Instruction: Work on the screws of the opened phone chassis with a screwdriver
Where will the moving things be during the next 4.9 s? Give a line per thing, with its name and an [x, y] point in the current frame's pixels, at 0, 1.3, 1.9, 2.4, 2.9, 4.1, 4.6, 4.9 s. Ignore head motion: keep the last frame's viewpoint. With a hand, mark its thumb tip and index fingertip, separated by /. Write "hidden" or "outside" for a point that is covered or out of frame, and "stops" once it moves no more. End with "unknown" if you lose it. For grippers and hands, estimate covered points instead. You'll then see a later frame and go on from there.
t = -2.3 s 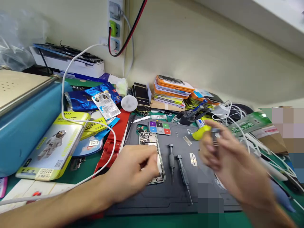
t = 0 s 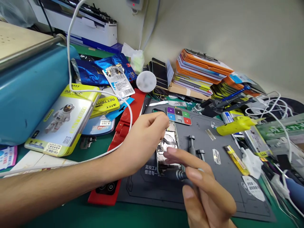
grey precision screwdriver: [180, 175] [193, 170] [181, 177] [184, 175] [212, 163] [188, 173] [185, 171] [183, 175]
left hand: [165, 121]/[154, 130] [178, 117]/[183, 130] [176, 119]/[178, 139] [176, 122]/[181, 139] [197, 149]/[196, 154] [170, 121]/[166, 129] [172, 124]/[168, 132] [173, 123]/[169, 133]
right hand: [181, 184]/[192, 164] [185, 177]/[215, 155] [175, 182]/[185, 174] [186, 190]/[200, 169] [209, 170]/[247, 145] [185, 181]/[208, 160] [181, 180]/[202, 163] [178, 210]/[186, 160]

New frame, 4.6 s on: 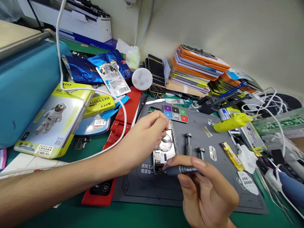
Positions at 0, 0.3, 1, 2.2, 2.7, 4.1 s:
grey precision screwdriver: [181, 170] [178, 173] [181, 173] [243, 160] [240, 157] [229, 154]
left hand: [167, 122]/[164, 130] [169, 122]/[164, 131] [188, 132]/[186, 138] [206, 165]/[204, 169] [207, 164]/[208, 173] [205, 167]/[210, 172]
right hand: [177, 178]/[196, 161] [172, 208]/[180, 159] [187, 180]/[193, 167] [234, 165]/[303, 143] [242, 163]/[287, 138] [235, 154]/[255, 132]

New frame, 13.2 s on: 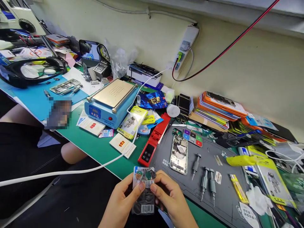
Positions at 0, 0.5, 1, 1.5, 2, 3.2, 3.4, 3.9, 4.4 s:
silver foil blister pack: [144, 190] [142, 190] [149, 181] [147, 176] [148, 175] [149, 173] [150, 173] [150, 174] [150, 176]
left hand: [146, 181]/[150, 176] [147, 179]/[149, 175] [152, 173]/[152, 176] [149, 165]/[152, 165] [150, 165]/[155, 161] [150, 167]/[152, 160] [152, 167]/[153, 160] [151, 166]/[152, 165] [149, 165]/[150, 160]
right hand: [152, 184]/[151, 190] [153, 181]/[150, 188] [160, 173]/[156, 184] [156, 179]/[157, 168] [155, 176]/[156, 165] [155, 171]/[154, 163] [156, 169]/[154, 162] [157, 169]/[155, 161] [158, 172]/[152, 162]

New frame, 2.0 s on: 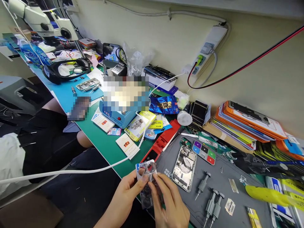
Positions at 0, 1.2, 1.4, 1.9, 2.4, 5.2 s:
silver foil blister pack: [146, 182] [149, 180] [150, 180] [150, 182] [149, 184] [156, 107]
left hand: [149, 174]/[155, 169] [148, 175]/[153, 168] [151, 176]/[154, 168] [150, 174]/[153, 173] [148, 173]/[151, 167] [160, 105]/[157, 99]
right hand: [153, 185]/[155, 175] [154, 179]/[154, 171] [155, 178]/[154, 170] [156, 178]/[155, 170] [157, 182]/[153, 170] unknown

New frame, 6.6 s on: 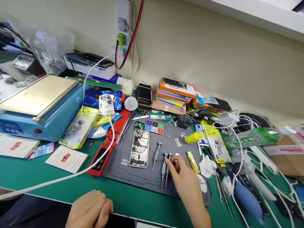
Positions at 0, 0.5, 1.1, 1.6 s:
grey precision screwdriver: [167, 170] [169, 166] [178, 173] [158, 145]
left hand: [103, 196]/[106, 207] [133, 206]/[127, 203] [132, 184]/[134, 169] [133, 162]/[135, 151]
right hand: [165, 159]/[170, 164] [169, 157]/[172, 163] [180, 171]/[180, 168] [163, 143]/[167, 129]

